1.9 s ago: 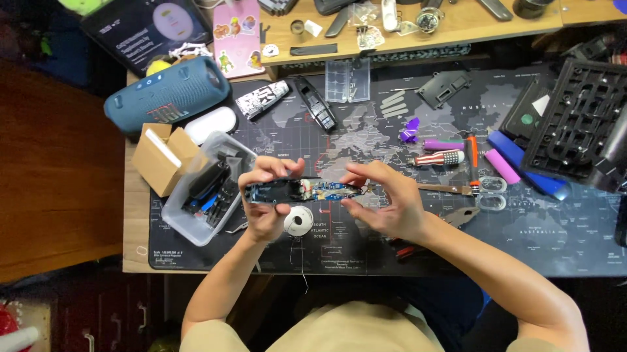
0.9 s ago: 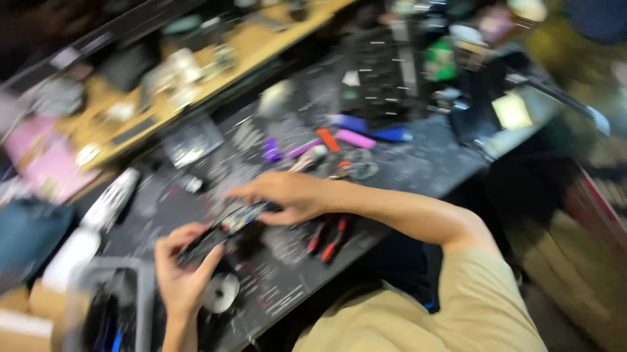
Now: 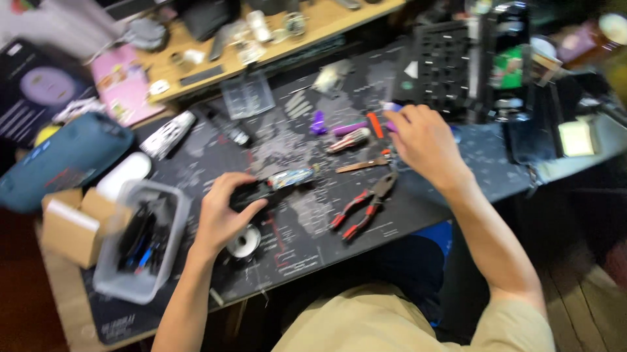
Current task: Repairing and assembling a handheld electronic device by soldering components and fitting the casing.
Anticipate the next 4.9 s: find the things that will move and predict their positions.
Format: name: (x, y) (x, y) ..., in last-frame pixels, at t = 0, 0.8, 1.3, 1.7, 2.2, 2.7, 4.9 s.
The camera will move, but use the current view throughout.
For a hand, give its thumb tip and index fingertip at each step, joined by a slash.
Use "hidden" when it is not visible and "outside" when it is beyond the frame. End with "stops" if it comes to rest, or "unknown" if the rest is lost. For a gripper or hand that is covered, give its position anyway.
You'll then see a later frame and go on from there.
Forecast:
pink cylindrical battery: (392, 123) (277, 169) (270, 185) (259, 178) (249, 165) (241, 162) (250, 162)
left hand: (265, 199)/(254, 180) (267, 200)/(244, 171) (285, 201)/(256, 165) (270, 188)/(250, 169) (251, 169)/(244, 161) (241, 168)/(236, 161) (143, 247)/(120, 226)
right hand: (393, 137)/(389, 116) (281, 172)/(265, 138) (269, 184)/(254, 147) (264, 183)/(252, 172) (297, 125)/(286, 122) (352, 71)/(350, 67) unknown

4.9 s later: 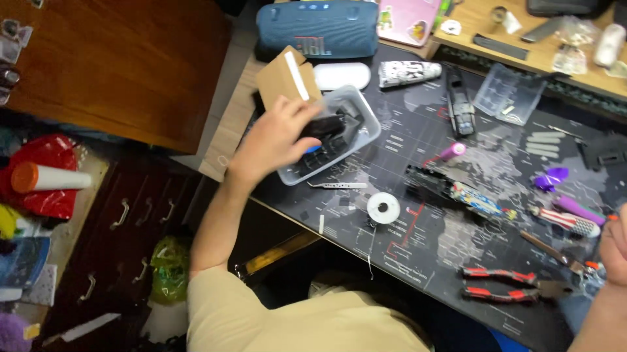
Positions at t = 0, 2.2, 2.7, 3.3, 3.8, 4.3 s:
dark grey plastic cap piece: hidden (350, 120) (327, 107) (310, 122) (334, 117) (355, 123)
left hand: (317, 141)/(319, 112) (366, 139)/(347, 100) (325, 118)/(333, 92) (306, 132)/(300, 103) (341, 128)/(340, 99) (348, 139)/(355, 110)

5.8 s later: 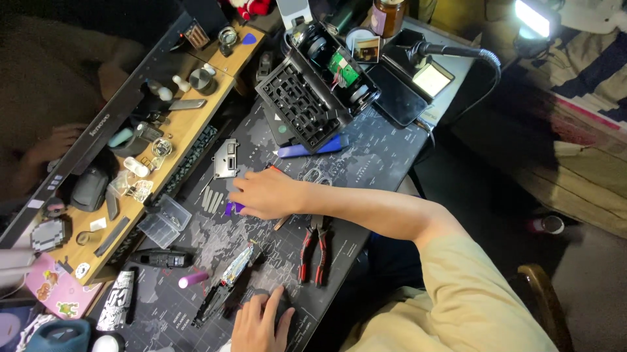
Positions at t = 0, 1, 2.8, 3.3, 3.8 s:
left hand: (291, 309)/(279, 289) (285, 313)/(275, 300) outside outside outside
right hand: (242, 213)/(240, 199) (250, 213)/(230, 209) unknown

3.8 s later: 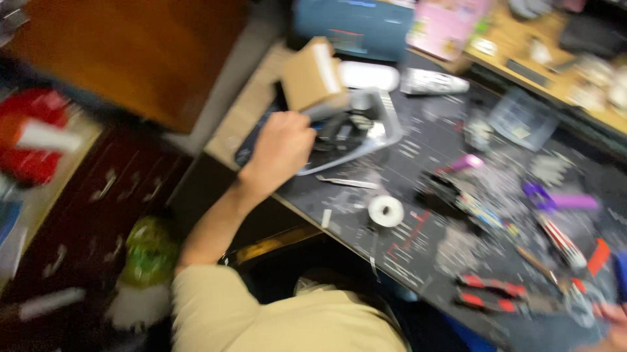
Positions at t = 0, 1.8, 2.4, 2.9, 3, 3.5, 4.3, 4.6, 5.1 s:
black soldering iron: hidden hidden hidden hidden hidden outside (551, 219) (560, 220) (564, 233)
white spool of solder wire: (385, 211) (385, 211) (407, 215) (409, 198) (410, 198) stops
left hand: (310, 138)/(303, 144) (429, 237)/(398, 236) (459, 219)/(451, 220) (453, 178)/(447, 183) (450, 178)/(447, 181) (466, 175)/(464, 170) (466, 163)/(475, 156) (465, 157)/(467, 158) (464, 164)/(457, 165)
right hand: outside/(622, 307) outside unknown

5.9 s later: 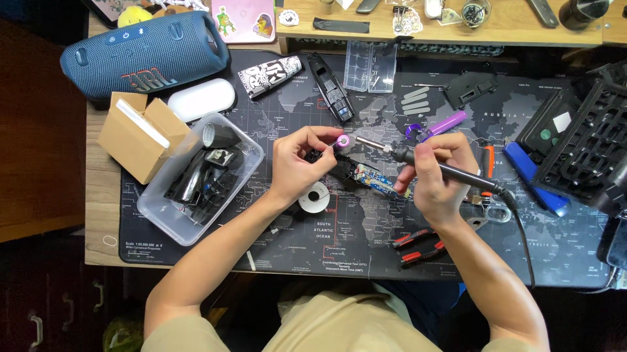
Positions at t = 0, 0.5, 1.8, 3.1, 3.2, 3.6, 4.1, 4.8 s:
black soldering iron: (431, 164) (426, 172) (421, 175) (419, 178) (418, 176) (403, 191) (400, 194) (403, 187)
right hand: (424, 145)/(422, 156) (402, 161)/(412, 161) (393, 164)/(403, 163) (394, 166)/(404, 164) (393, 166)/(403, 164) (377, 179)/(384, 178) (374, 181)/(378, 177) (377, 174)/(380, 170)

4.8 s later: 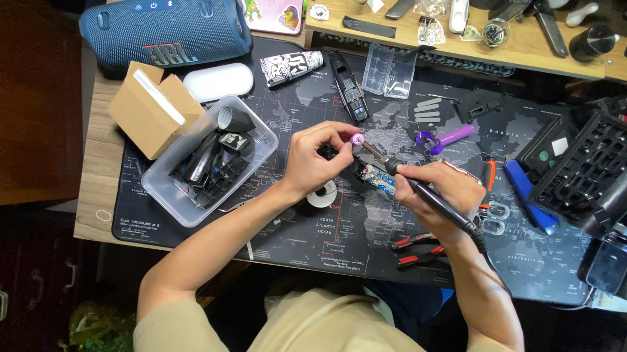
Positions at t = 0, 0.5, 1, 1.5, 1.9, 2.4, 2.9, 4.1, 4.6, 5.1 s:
black soldering iron: (419, 188) (419, 188) (417, 189) (418, 191) (419, 188) (431, 184) (441, 177) (432, 184) (429, 186) (427, 191)
right hand: (394, 173)/(398, 169) (394, 173)/(399, 170) (393, 174)/(397, 172) (392, 174)/(397, 172) (395, 174)/(400, 172) (411, 165)/(415, 167) (418, 162)/(419, 164) (409, 169)/(415, 169) (407, 169)/(413, 171) (404, 173)/(409, 172)

